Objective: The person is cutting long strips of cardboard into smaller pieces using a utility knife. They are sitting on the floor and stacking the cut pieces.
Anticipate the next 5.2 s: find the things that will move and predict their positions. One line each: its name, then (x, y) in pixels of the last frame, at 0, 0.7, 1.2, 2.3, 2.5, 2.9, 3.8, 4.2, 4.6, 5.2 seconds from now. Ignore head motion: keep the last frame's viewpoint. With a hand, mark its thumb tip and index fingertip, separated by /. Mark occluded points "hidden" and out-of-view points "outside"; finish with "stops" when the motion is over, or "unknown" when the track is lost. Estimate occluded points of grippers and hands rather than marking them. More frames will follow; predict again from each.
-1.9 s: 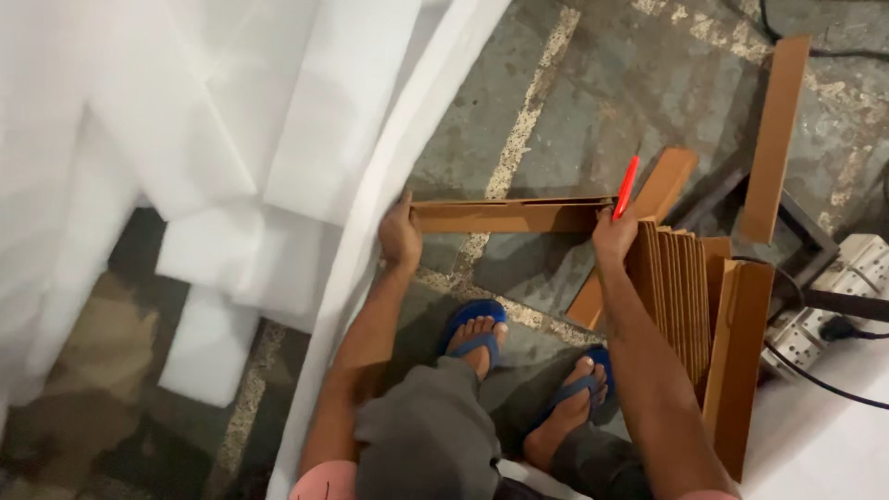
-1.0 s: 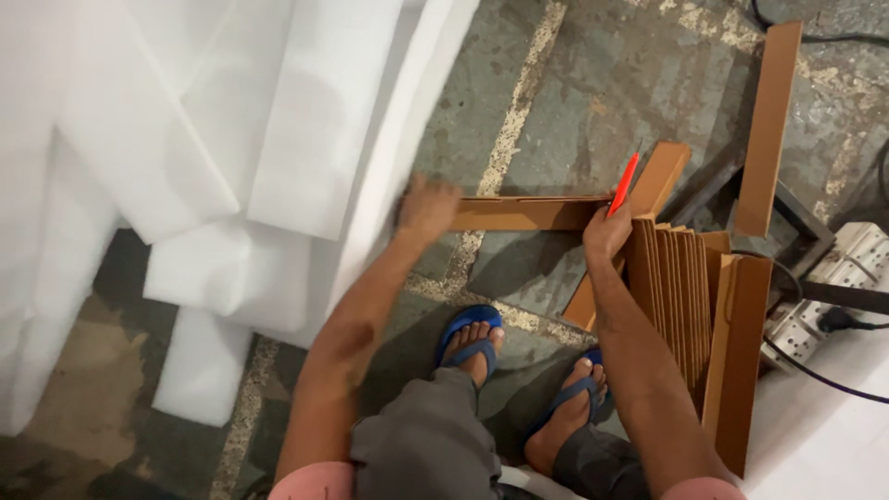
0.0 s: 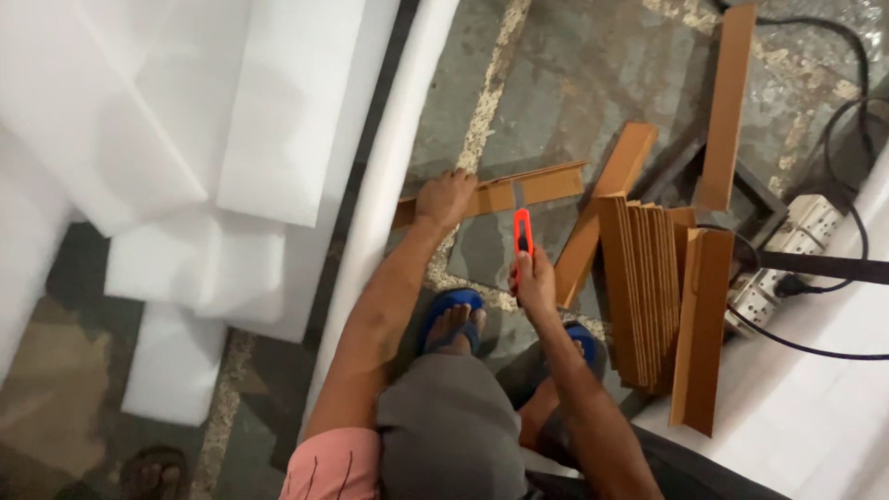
red utility knife: (522, 239) (494, 226) (486, 207) (500, 208) (494, 190) (520, 277) (528, 313) stops
notched cardboard template strip: (489, 199) (489, 200) (485, 198) (480, 189) (479, 187) (488, 204) (485, 242) stops
brown cardboard angle strip: (489, 183) (489, 183) (487, 183) (481, 176) (479, 174) (489, 188) (493, 77) (579, 145) (550, 200) (539, 219)
left hand: (466, 194)/(467, 189) (465, 193)/(468, 185) (464, 193)/(467, 187) (470, 180)/(473, 174) (471, 184)/(473, 178) (479, 190)/(483, 180) (508, 196)/(496, 158) (521, 193)/(526, 187) (539, 235)/(547, 220) (530, 224)/(536, 219)
right hand: (522, 254)/(516, 250) (492, 244)/(504, 224) (484, 224)/(493, 222) (496, 225)/(508, 219) (493, 211)/(505, 205) (518, 295)/(528, 289) (550, 145)/(549, 135) (560, 207)/(555, 221) (562, 235)/(562, 247) (547, 246)/(561, 266)

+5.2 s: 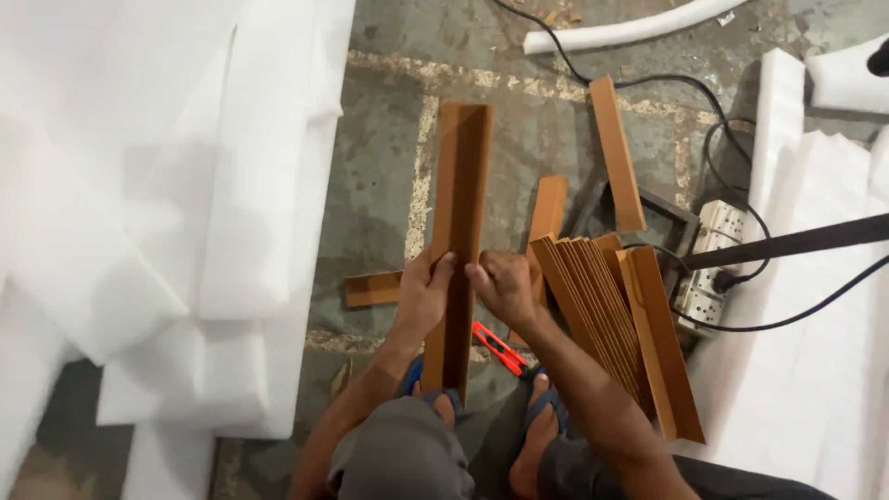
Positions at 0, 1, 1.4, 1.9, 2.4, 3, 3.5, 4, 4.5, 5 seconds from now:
notched cardboard template strip: (396, 287) (396, 287) (447, 285) (418, 300) (407, 252) (415, 256) (409, 262) (422, 258) (430, 284) (431, 277)
brown cardboard angle strip: (457, 247) (495, 155) hidden hidden hidden hidden hidden outside stops
brown cardboard angle strip: (660, 343) (660, 343) (660, 343) (575, 239) (418, 244) (414, 247) (409, 254) (422, 249) (430, 270) (430, 266)
left hand: (450, 253)/(457, 249) (424, 254)/(416, 242) (410, 291)/(407, 279) (380, 315)/(383, 304) (377, 253)/(376, 247) (348, 278)/(329, 260) (340, 292)/(314, 279) (339, 280)/(331, 272) (348, 289)/(348, 287) (401, 276)/(403, 268)
right hand: (469, 265)/(486, 279) (509, 222)/(511, 207) (681, 293)/(688, 282) (606, 264)/(601, 248) (437, 241)/(438, 232) (497, 241)/(499, 217) (492, 238)/(498, 220) (502, 231)/(510, 216) (501, 257)/(512, 238) (501, 254)/(513, 235)

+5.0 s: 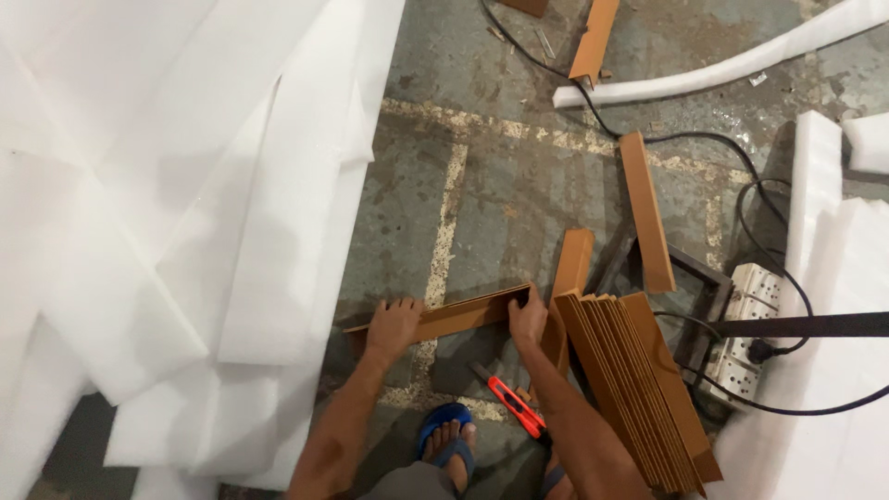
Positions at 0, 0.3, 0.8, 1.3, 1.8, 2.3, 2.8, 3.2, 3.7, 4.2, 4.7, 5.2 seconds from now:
red utility knife: (515, 407) (515, 407) (494, 395) (451, 315) (444, 320) (454, 326) (462, 317) (452, 293) (485, 384) (499, 414) stops
notched cardboard template strip: (442, 321) (439, 320) (438, 316) (435, 303) (436, 302) (435, 286) (437, 304) (438, 296) (438, 314) (437, 315) (451, 332) (396, 371)
brown cardboard angle strip: (442, 307) (439, 307) (438, 302) (434, 289) (435, 290) (435, 276) (437, 293) (437, 282) (439, 301) (439, 304) (447, 292) (503, 257)
left hand: (411, 316)/(414, 307) (414, 316)/(419, 311) (421, 308)/(423, 305) (422, 298)/(423, 295) (422, 299)/(423, 297) (423, 291)/(423, 291) (428, 299)/(430, 291) (432, 298)/(435, 291) (430, 308)/(430, 286) (429, 351)/(428, 325) (435, 363)/(437, 339) (456, 306)/(457, 298)
right hand: (514, 299)/(528, 279) (494, 346)/(507, 321) (497, 404)/(501, 388) (457, 334)/(463, 313) (448, 339)/(457, 327) (458, 344)/(469, 339) (461, 334)/(472, 326) (455, 312)/(465, 310) (485, 396)/(492, 372) (446, 305)/(440, 301) (458, 287)/(452, 279) (490, 309)/(499, 317)

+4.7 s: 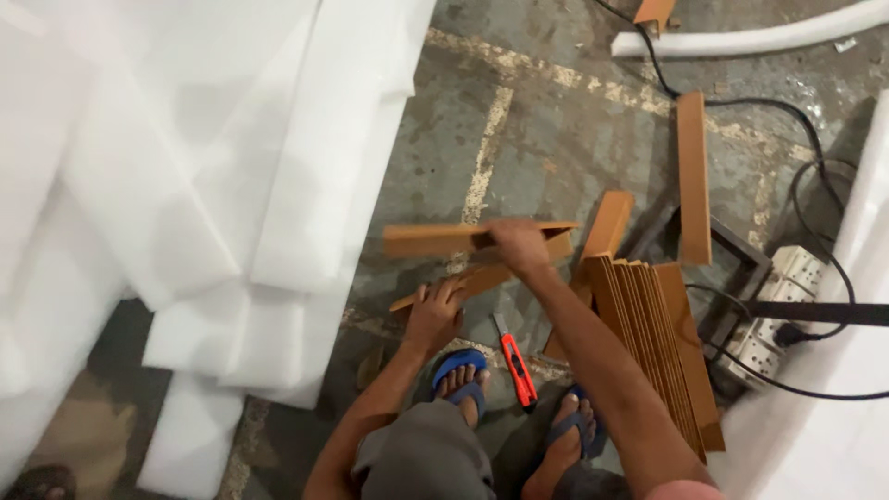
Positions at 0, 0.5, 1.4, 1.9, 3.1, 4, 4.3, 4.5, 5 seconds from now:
notched cardboard template strip: (481, 278) (438, 304) (438, 304) (438, 304) (498, 279) (465, 275) (502, 316) (487, 297) (466, 250)
brown cardboard angle strip: (479, 237) (551, 202) (537, 252) (524, 245) hidden hidden hidden hidden hidden
brown cardboard angle strip: (690, 356) (690, 356) (690, 356) (690, 356) (690, 356) (697, 307) (571, 233) (476, 252) (464, 242)
left hand: (458, 308)/(462, 284) (494, 250)/(496, 242) (506, 284)/(508, 264) (503, 265)/(506, 256) (446, 288)/(439, 265) (403, 296)/(400, 294) (430, 307)/(431, 299) (433, 292)/(434, 283) (391, 263)/(377, 235)
right hand: (489, 234)/(483, 226) (525, 258)/(533, 267) (535, 294)/(520, 266) (518, 290)/(527, 297) (708, 239)/(714, 234) (723, 326)/(727, 327) (601, 252)/(604, 245) (498, 241)/(494, 236) (537, 245)/(540, 218)

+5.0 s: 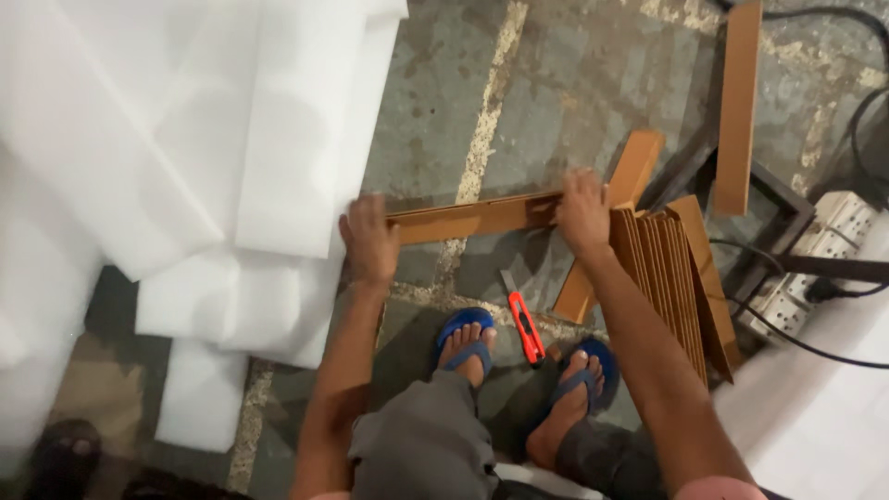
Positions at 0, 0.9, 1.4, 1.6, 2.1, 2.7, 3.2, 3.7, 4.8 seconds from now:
red utility knife: (525, 326) (525, 326) (525, 326) (517, 308) (482, 238) (470, 218) (491, 233) (488, 219) (522, 344)
notched cardboard template strip: (472, 221) (475, 208) (471, 230) (470, 229) (470, 224) (470, 216) (467, 219) (467, 218) (477, 252)
brown cardboard angle strip: (472, 206) (474, 191) (470, 211) (470, 212) (470, 208) (470, 200) (468, 202) (468, 202) (472, 226)
left hand: (392, 226)/(376, 196) (374, 220)/(360, 202) (406, 254)/(402, 224) (449, 229)/(446, 200) (450, 213)/(453, 207) (452, 214)/(457, 204) (454, 217)/(461, 204) (460, 217)/(463, 210) (452, 257)/(456, 242)
right hand: (555, 207)/(561, 177) (564, 185)/(585, 163) (532, 291)/(541, 269) (517, 320)/(528, 306) (484, 254)/(494, 235) (474, 229)/(484, 228) (490, 251)/(502, 245) (485, 238)/(497, 237) (480, 225)/(476, 219)

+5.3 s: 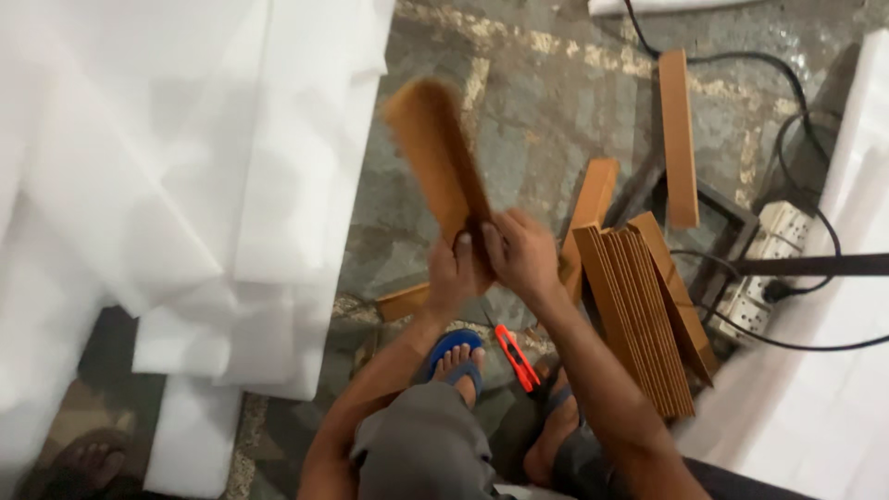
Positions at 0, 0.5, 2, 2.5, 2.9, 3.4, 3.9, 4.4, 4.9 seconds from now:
notched cardboard template strip: (410, 300) (410, 300) (410, 300) (484, 267) (466, 237) (485, 248) (437, 233) (449, 230) (448, 236)
brown cardboard angle strip: (447, 181) (529, 228) (495, 183) hidden hidden hidden hidden hidden hidden
brown cardboard angle strip: (675, 296) (675, 296) (675, 296) (663, 268) (689, 228) (446, 238) (437, 224) (449, 220) (447, 224)
left hand: (472, 236)/(469, 216) (501, 262)/(514, 260) (467, 242)/(469, 219) (423, 285)/(418, 269) (392, 271)/(394, 257) (427, 249)/(426, 241) (367, 254)/(363, 245) (362, 248)/(353, 235) (361, 259)/(324, 240)
right hand: (490, 225)/(492, 219) (529, 274)/(526, 254) (512, 291)/(513, 271) (687, 264)/(689, 263) (710, 273)/(713, 263) (459, 237)/(454, 223) (519, 211)/(514, 202) (525, 207)/(546, 180) (532, 229)/(549, 202)

